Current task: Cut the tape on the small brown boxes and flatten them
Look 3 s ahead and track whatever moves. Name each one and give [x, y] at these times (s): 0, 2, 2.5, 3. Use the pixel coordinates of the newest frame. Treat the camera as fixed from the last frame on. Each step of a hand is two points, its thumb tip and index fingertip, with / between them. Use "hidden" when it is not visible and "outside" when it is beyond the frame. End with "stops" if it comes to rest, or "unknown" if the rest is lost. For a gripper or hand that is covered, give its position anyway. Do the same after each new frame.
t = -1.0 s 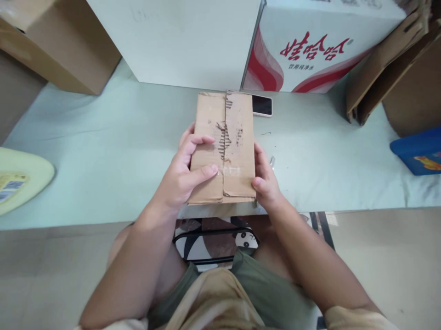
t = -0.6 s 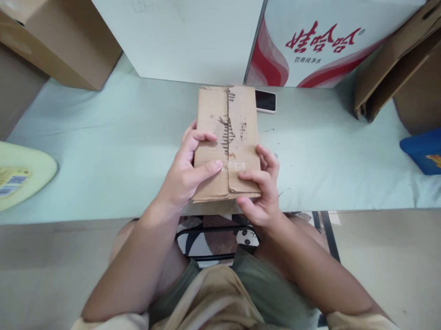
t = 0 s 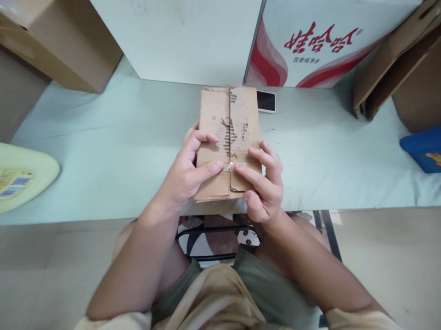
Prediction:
white utility knife: hidden [337, 163] [323, 218] [282, 218]
left hand: [223, 164]/[215, 146] [220, 154]/[217, 140] [222, 156]/[218, 141] unknown
right hand: [243, 191]/[227, 172] [304, 145]/[308, 147] [260, 179]/[256, 166] [247, 184]/[239, 181]

